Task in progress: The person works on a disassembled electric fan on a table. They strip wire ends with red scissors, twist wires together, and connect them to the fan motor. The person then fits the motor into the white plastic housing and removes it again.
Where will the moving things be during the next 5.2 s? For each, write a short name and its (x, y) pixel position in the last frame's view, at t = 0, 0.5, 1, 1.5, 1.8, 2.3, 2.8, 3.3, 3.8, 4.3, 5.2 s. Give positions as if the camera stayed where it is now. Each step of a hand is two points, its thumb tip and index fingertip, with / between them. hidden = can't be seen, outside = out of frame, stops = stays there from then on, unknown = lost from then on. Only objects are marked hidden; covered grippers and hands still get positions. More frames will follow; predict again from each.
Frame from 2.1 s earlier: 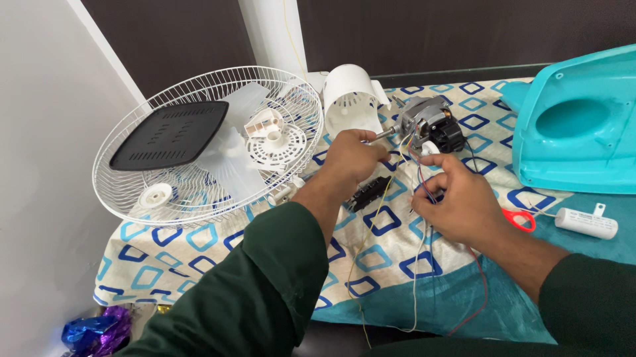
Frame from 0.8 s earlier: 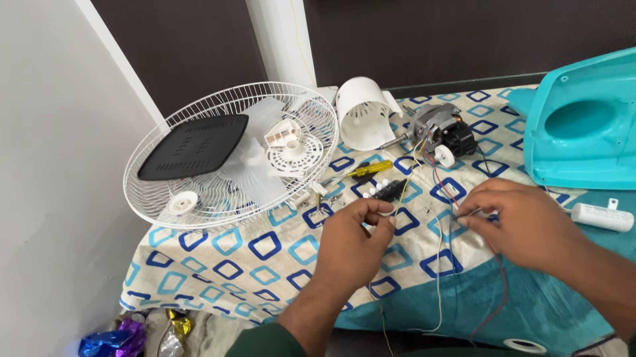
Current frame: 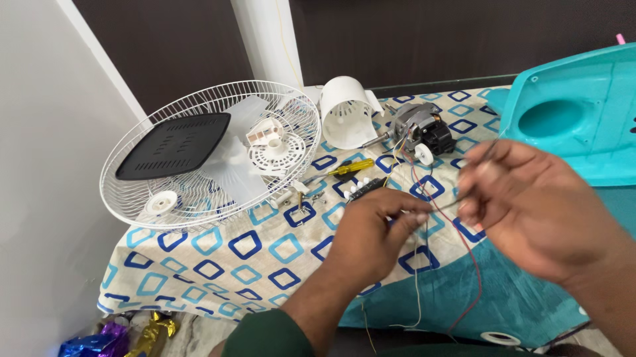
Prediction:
bunch of thin colored wires: (433, 208) (424, 196) (420, 217) (421, 209) (419, 203) (419, 198) stops
left hand: (424, 218)/(427, 211) (398, 192)/(396, 190) (409, 254)/(402, 258) (377, 159)/(378, 144) (390, 149)/(390, 148) (400, 123)/(398, 115) (399, 128)/(404, 125) (401, 129)/(407, 128) (405, 128)/(409, 134) (407, 128)/(411, 135) (406, 134)/(407, 138)
right hand: (484, 164)/(470, 161) outside/(619, 96) (561, 131)/(550, 133) (408, 150)/(405, 152) (405, 138)/(403, 143) (407, 129)/(403, 128) (409, 129)/(406, 130) (411, 131)/(407, 131) (410, 120)/(400, 109) (409, 126)/(409, 121) (414, 135)/(415, 126)

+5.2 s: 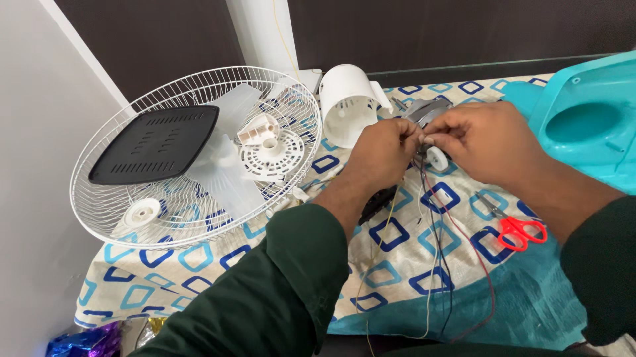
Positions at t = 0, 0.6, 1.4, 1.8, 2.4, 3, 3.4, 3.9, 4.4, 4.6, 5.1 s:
right hand: (428, 142)/(429, 130) (436, 136)/(435, 141) (434, 139)/(432, 130) (437, 134)/(436, 140) (447, 130)/(441, 124) (438, 137)/(436, 144) (443, 133)/(442, 124) (439, 133)/(438, 141) (433, 137)/(435, 123) (437, 138)/(441, 137) (441, 133)/(439, 123)

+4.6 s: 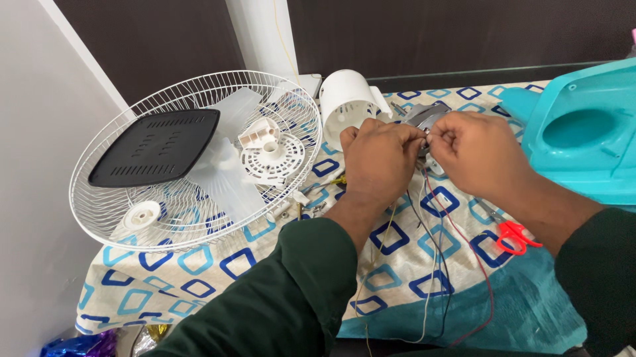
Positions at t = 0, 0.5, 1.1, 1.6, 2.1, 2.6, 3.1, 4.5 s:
left hand: (419, 143)/(420, 140) (419, 140)/(420, 139) (418, 141)/(420, 139) (417, 140)/(418, 138) (411, 142)/(413, 138) (398, 134)/(398, 136) (388, 135)/(388, 141) (393, 134)/(390, 138)
right hand: (436, 142)/(439, 142) (439, 137)/(437, 128) (430, 138)/(431, 143) (425, 141)/(426, 127) (426, 139)/(429, 141) (408, 141)/(401, 119) (401, 142)/(400, 126) (400, 138)/(398, 125)

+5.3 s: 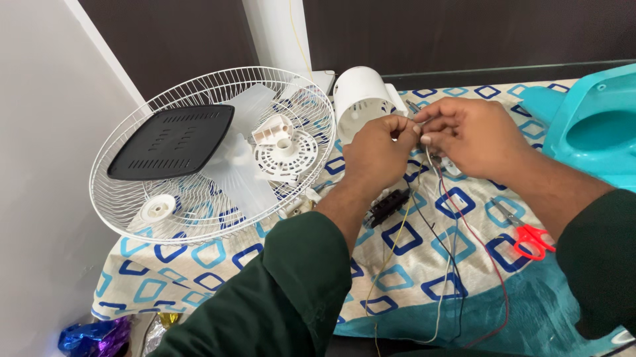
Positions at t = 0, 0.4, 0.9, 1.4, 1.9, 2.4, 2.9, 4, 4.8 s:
left hand: (418, 129)/(416, 134) (424, 139)/(422, 146) (430, 136)/(429, 138) (434, 140)/(433, 142) (434, 138)/(434, 141) (437, 142)/(435, 148) (435, 139)/(434, 136) (445, 131)/(453, 127) (443, 146)/(446, 144)
right hand: (426, 139)/(418, 122) (435, 140)/(436, 131) (448, 129)/(446, 140) (450, 146)/(453, 141) (454, 141)/(452, 129) (450, 144)/(455, 138) (460, 127)/(448, 144) (459, 133)/(465, 137) (458, 141)/(455, 149)

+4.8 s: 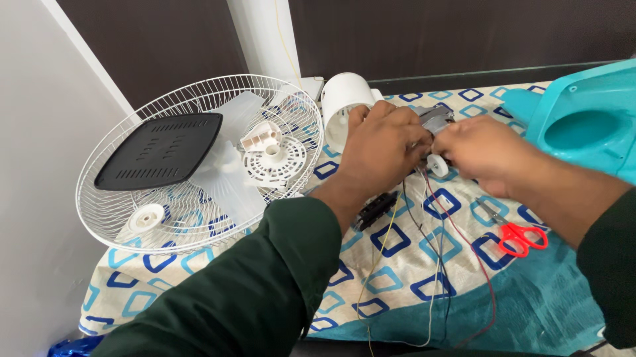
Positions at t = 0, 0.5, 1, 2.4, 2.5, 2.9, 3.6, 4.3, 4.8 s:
bunch of thin colored wires: (435, 222) (436, 220) (436, 221) (434, 230) (434, 230) (426, 248) (424, 267) (419, 256) (418, 256)
left hand: (423, 149)/(426, 148) (421, 147)/(420, 146) (421, 149)/(425, 146) (383, 161)/(381, 126) (379, 178)/(374, 151) (389, 267)/(382, 239) (402, 269)/(404, 271) (399, 247)/(384, 230) (419, 247)/(418, 248)
right hand: (439, 145)/(437, 152) (437, 153)/(439, 134) (430, 144)/(428, 150) (464, 149)/(469, 164) (457, 181)/(452, 188) (421, 272)/(429, 250) (421, 297)/(420, 306) (421, 237)/(439, 202) (421, 219)/(418, 225)

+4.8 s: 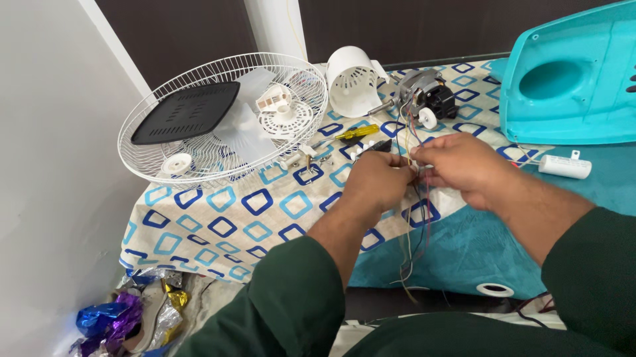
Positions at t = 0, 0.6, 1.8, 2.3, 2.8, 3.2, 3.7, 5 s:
bunch of thin colored wires: (413, 193) (422, 186) (411, 191) (436, 171) (473, 144) (448, 125) (422, 144) (401, 156)
left hand: (413, 170)/(412, 176) (390, 134)/(395, 152) (424, 152)/(445, 167) (409, 188)/(413, 193) (412, 118)/(432, 107) (383, 128)/(387, 132) (369, 144)/(373, 152) (355, 88)/(338, 77)
right hand: (414, 152)/(411, 159) (420, 156)/(401, 166) (419, 110)/(387, 140) (441, 97)/(414, 115) (436, 101)/(409, 139) (486, 112)/(479, 148) (484, 150)/(490, 177) (404, 107)/(436, 89)

